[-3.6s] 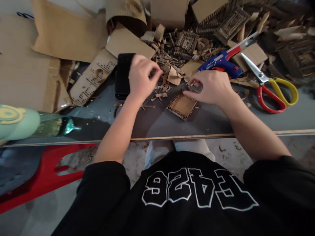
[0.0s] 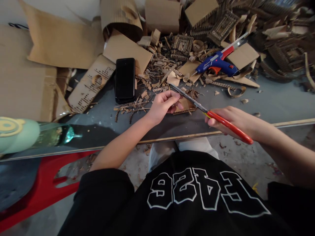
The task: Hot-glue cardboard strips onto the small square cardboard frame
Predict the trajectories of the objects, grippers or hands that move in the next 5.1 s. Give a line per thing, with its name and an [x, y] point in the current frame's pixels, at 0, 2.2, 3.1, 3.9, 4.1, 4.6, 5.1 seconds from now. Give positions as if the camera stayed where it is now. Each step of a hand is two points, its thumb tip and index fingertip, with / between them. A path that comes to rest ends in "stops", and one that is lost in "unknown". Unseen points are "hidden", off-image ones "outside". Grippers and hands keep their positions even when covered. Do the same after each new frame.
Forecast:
left hand: [184, 96]/[177, 101] [164, 86]/[167, 86] [164, 84]/[166, 84] [151, 80]/[153, 77] [151, 81]/[154, 79] [175, 85]/[174, 81] [187, 91]/[189, 90]

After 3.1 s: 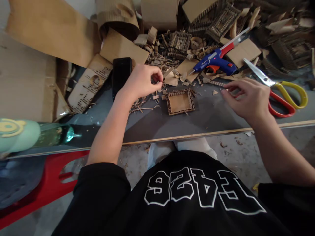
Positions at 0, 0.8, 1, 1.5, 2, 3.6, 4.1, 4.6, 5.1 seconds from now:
left hand: [160, 84]/[162, 84] [147, 80]/[149, 77] [148, 81]/[151, 79] [171, 85]/[171, 81] [184, 91]/[186, 89] [177, 81]/[180, 81] [174, 87]/[180, 87] [154, 67]/[162, 66] [151, 88]/[153, 85]
right hand: [223, 90]/[222, 88] [208, 89]/[206, 90] [214, 90]/[208, 92] [209, 97]/[204, 98] [193, 107]/[192, 97] [222, 65]/[226, 42] [183, 87]/[185, 90] [218, 68]/[214, 66] [258, 156]/[193, 216]

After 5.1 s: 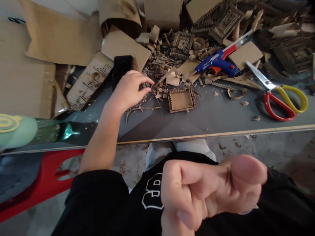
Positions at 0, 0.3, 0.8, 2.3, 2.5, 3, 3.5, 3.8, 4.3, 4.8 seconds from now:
red and yellow scissors: [273, 90] [273, 90] [273, 90] [273, 90] [273, 90] [274, 90] [278, 92] [290, 94] [209, 105] [199, 108]
thin cardboard strip: hidden hidden hidden [190, 86] [191, 87] [184, 84] [185, 91] [184, 84] [182, 83] [180, 81]
left hand: [152, 88]/[155, 84] [164, 89]/[165, 90] [167, 87]/[166, 89] [186, 89]/[188, 86] [186, 92]/[188, 87] [186, 86]/[182, 86] [189, 96]/[176, 93] [189, 89]/[183, 82] [177, 78]/[180, 79] [176, 77]/[180, 78]

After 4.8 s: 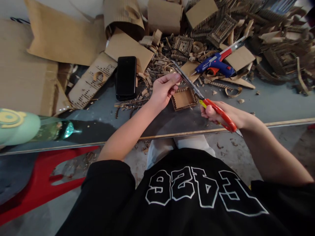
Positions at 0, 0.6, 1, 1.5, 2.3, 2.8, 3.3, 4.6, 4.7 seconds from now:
red and yellow scissors: [203, 100] [204, 102] [220, 93] [271, 81] [265, 83] stops
blue hot glue gun: [215, 64] [215, 64] [215, 64] [215, 64] [223, 49] [209, 63] [208, 64] [215, 63] [215, 62]
thin cardboard strip: [181, 81] [182, 80] [182, 80] [179, 78] [171, 73] [177, 79] [180, 84] stops
left hand: [177, 77]/[181, 78] [178, 80]/[180, 81] [178, 79]/[180, 80] [178, 79]/[177, 80] [170, 74]/[171, 76] [179, 81]/[178, 84] [180, 86]/[180, 87] [182, 85]/[180, 77] [182, 85]/[182, 75]
right hand: [202, 107]/[210, 114] [190, 106]/[213, 119] [211, 98]/[213, 110] [264, 87]/[282, 87] [217, 61]/[222, 55] [207, 72]/[207, 61] [209, 70]/[206, 60] [211, 70]/[218, 63] [212, 65]/[219, 54]

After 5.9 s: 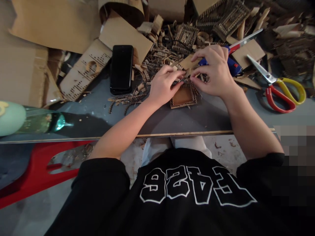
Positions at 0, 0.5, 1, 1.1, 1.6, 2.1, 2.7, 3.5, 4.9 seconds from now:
small square cardboard frame: [183, 95] [183, 96] [183, 95] [183, 96] [183, 96] [183, 96] [182, 96] [187, 104] [183, 102]
left hand: [182, 83]/[184, 72] [180, 86]/[183, 82] [181, 85]/[182, 82] [181, 85]/[182, 82] [181, 85]/[181, 83] [181, 85]/[182, 83] [180, 85]/[181, 82] [168, 105]/[181, 88] [159, 67]/[160, 66]
right hand: [188, 77]/[189, 82] [189, 81]/[191, 85] [186, 81]/[188, 88] [186, 80]/[187, 87] [189, 81]/[192, 88] [187, 80]/[183, 83] [187, 77]/[183, 79] [186, 88]/[176, 79] [184, 81]/[177, 68]

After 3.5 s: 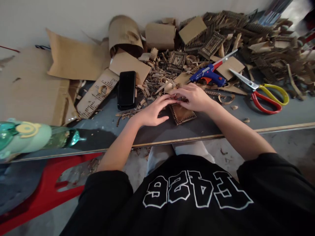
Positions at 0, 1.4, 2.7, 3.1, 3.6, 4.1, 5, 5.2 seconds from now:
small square cardboard frame: [183, 113] [178, 111] stops
thin cardboard strip: hidden [165, 83] [171, 101] [171, 102] [170, 97] [174, 98] stops
left hand: [166, 115]/[176, 100] [156, 85]/[157, 84] [168, 114]/[167, 100] [166, 108]/[168, 103] [164, 101]/[168, 95] [171, 102]/[172, 96] [171, 102]/[171, 100] [171, 102]/[171, 99]
right hand: [180, 99]/[171, 93] [177, 95]/[171, 85] [175, 102]/[175, 104] [174, 101]/[176, 103] [175, 101]/[173, 99] [175, 101]/[176, 101] [175, 100]/[173, 100] [175, 100]/[174, 102]

